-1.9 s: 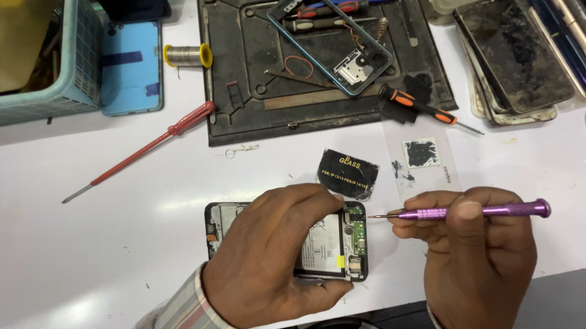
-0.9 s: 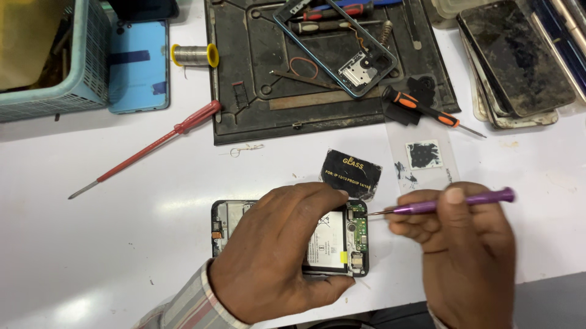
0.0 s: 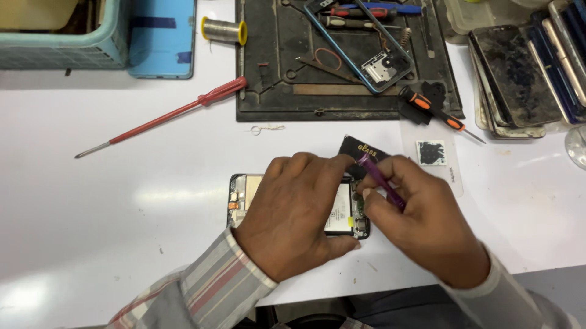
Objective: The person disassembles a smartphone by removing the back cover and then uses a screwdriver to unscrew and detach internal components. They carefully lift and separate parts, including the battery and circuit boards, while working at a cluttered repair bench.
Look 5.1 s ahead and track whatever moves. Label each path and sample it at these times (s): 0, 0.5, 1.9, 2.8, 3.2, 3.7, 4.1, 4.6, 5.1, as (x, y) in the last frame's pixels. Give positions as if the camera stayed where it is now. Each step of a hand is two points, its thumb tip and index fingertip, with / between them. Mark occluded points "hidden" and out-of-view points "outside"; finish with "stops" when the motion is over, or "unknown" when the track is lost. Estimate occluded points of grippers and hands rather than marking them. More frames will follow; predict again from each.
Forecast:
purple precision screwdriver: (383, 183) (388, 156) (399, 149) (395, 148) (402, 159) (379, 150) (378, 148) (359, 133) (367, 136)
left hand: (353, 248)/(348, 160) (355, 245)/(349, 159) (346, 251)/(341, 163) (349, 242)/(341, 163) (342, 252)/(344, 162) (347, 248)/(348, 159) (349, 246)/(338, 183) (348, 246)/(335, 191) (347, 246)/(335, 189)
right hand: (370, 194)/(367, 190) (381, 180)/(377, 174) (402, 135)/(380, 146) (396, 139)/(373, 149) (394, 146)/(378, 167) (357, 169)/(370, 179) (364, 189)/(384, 177) (349, 181)/(370, 166) (353, 176)/(377, 167)

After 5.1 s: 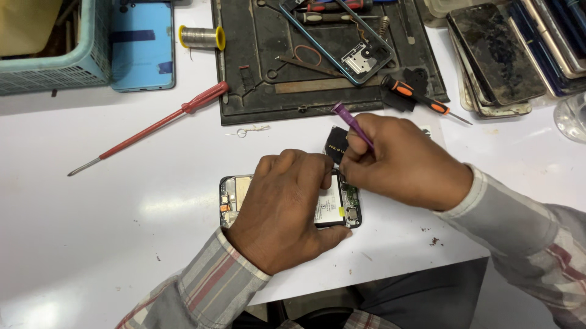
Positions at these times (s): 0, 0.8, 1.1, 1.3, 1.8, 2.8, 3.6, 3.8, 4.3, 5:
purple precision screwdriver: (355, 127) (334, 125) (383, 111) (403, 132) (404, 137) (422, 141) (392, 161) (390, 161) (388, 160) (388, 170)
opened smartphone with exposed battery: (290, 202) (291, 200) (292, 200) (290, 200) (284, 204) (280, 205) (279, 204) (278, 204) (276, 204) (274, 202)
left hand: (344, 238)/(327, 182) (344, 236)/(326, 181) (345, 236)/(328, 180) (342, 235)/(331, 173) (334, 238)/(337, 180) (329, 238)/(328, 181) (327, 234)/(322, 165) stops
right hand: (345, 169)/(368, 156) (343, 177)/(354, 156) (361, 154)/(384, 139) (375, 168)/(402, 154) (378, 150)/(399, 153) (449, 116)/(405, 146) (403, 153)/(379, 163) (401, 153)/(376, 164) (400, 152)/(374, 163) (397, 161)/(374, 173)

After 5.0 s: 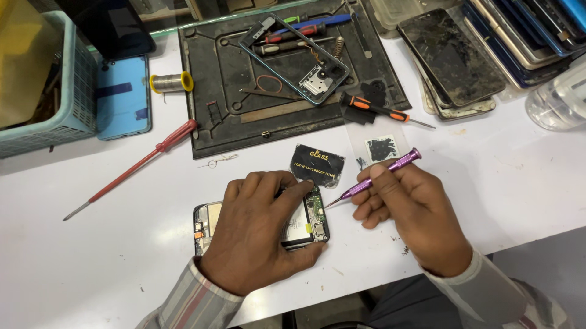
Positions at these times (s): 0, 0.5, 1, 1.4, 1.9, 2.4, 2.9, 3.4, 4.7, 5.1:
purple precision screwdriver: (374, 179) (369, 162) (344, 144) (347, 149) (357, 142) (363, 194) (387, 219) (359, 195) (346, 194) (381, 185)
left hand: (319, 249)/(307, 185) (319, 251)/(297, 187) (319, 254)/(295, 204) (318, 263)/(312, 227) (316, 261)/(310, 226) (320, 254)/(299, 196) (321, 252)/(302, 193) (321, 254)/(301, 194) (321, 251)/(306, 190) (321, 252)/(307, 189)
right hand: (380, 170)/(362, 183) (372, 153)/(355, 166) (335, 142)/(330, 154) (341, 147)/(336, 160) (351, 141)/(343, 155) (386, 197)/(376, 184) (371, 234)/(372, 204) (360, 205)/(361, 192) (348, 205)/(351, 193) (368, 194)/(373, 185)

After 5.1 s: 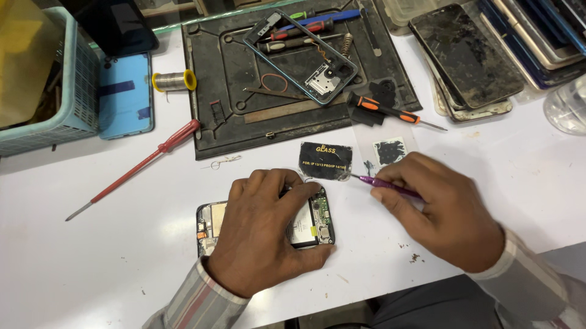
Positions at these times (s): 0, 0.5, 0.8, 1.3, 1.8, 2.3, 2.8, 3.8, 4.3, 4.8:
purple precision screwdriver: (389, 186) (347, 171) (347, 165) (339, 168) (336, 169) (337, 172) (336, 158) (337, 120) (350, 139) (349, 117)
opened smartphone with exposed battery: (266, 224) (271, 220) (273, 219) (273, 220) (272, 221) (272, 223) (271, 223) (257, 237) stops
small green circuit board: (324, 207) (324, 207) (324, 207) (324, 207) (325, 206) (324, 209) (328, 200) (320, 156) (314, 174) (314, 174)
left hand: (326, 253)/(313, 189) (333, 248)/(324, 183) (336, 248)/(324, 183) (335, 247)/(320, 180) (335, 248)/(321, 180) (335, 249)/(319, 183) (334, 252)/(312, 175) (261, 159)/(256, 153) (272, 228)/(284, 193) (270, 275)/(316, 221)
right hand: (375, 195)/(381, 186) (339, 193)/(337, 190) (336, 191)/(338, 188) (335, 193)/(340, 191) (332, 191)/(335, 190) (330, 193)/(331, 195) (338, 178)/(342, 186) (328, 145)/(330, 145) (342, 156)/(338, 148) (358, 134)/(351, 134)

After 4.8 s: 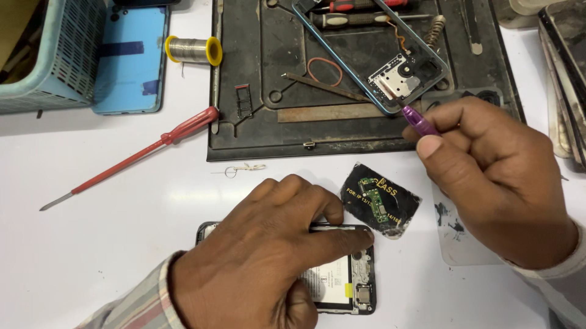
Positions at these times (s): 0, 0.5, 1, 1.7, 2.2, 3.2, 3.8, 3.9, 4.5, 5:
purple precision screwdriver: (418, 122) (420, 120) (419, 119) (430, 105) (448, 90) (468, 84) (471, 83) (472, 83) (476, 81) (458, 90)
left hand: (289, 303)/(354, 245) (282, 293)/(345, 246) (285, 286)/(346, 230) (296, 239)/(309, 184) (282, 192)/(287, 147) (308, 255)/(282, 205) (312, 237)/(289, 200) (315, 223)/(294, 192) (310, 217)/(308, 170) (305, 252)/(312, 198)
right hand: (427, 146)/(414, 143) (424, 147)/(414, 142) (422, 147)/(413, 141) (436, 126)/(421, 132) (458, 110)/(441, 118) (473, 108)/(459, 115) (475, 103)/(462, 111) (476, 103)/(463, 111) (479, 102)/(466, 109) (463, 110)/(448, 122)

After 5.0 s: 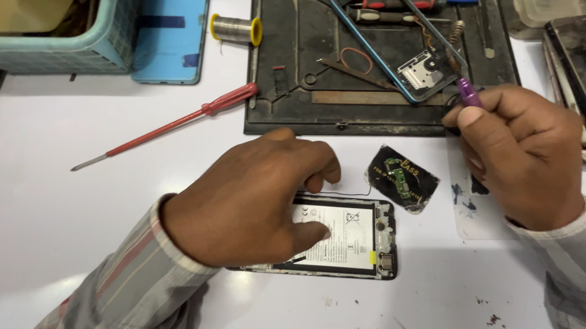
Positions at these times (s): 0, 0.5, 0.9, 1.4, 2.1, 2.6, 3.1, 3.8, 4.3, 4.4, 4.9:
purple precision screwdriver: (468, 93) (461, 98) (443, 132) (438, 126) (434, 149) (413, 179) (413, 179) (413, 179) hidden hidden hidden
opened smartphone with exposed battery: (313, 236) (313, 236) (313, 236) (313, 236) (313, 236) (318, 235) (314, 229) (352, 204) (416, 207) (417, 209) (405, 212)
left hand: (317, 236)/(326, 186) (311, 195)/(316, 162) (283, 134)/(298, 104) (296, 151)/(312, 116) (330, 271)/(327, 177) (322, 283)/(327, 185) (317, 270)/(325, 194) (352, 177)/(332, 162) (385, 167)/(408, 151) (383, 172)/(407, 155) (380, 166)/(397, 156)
right hand: (468, 113)/(453, 124) (460, 115)/(446, 124) (426, 148)/(427, 136) (440, 149)/(442, 119) (444, 142)/(448, 119) (441, 137)/(447, 119) (444, 131)/(448, 120) (434, 208)/(423, 179) (460, 213)/(438, 199) (462, 218)/(442, 202) (459, 214)/(435, 201)

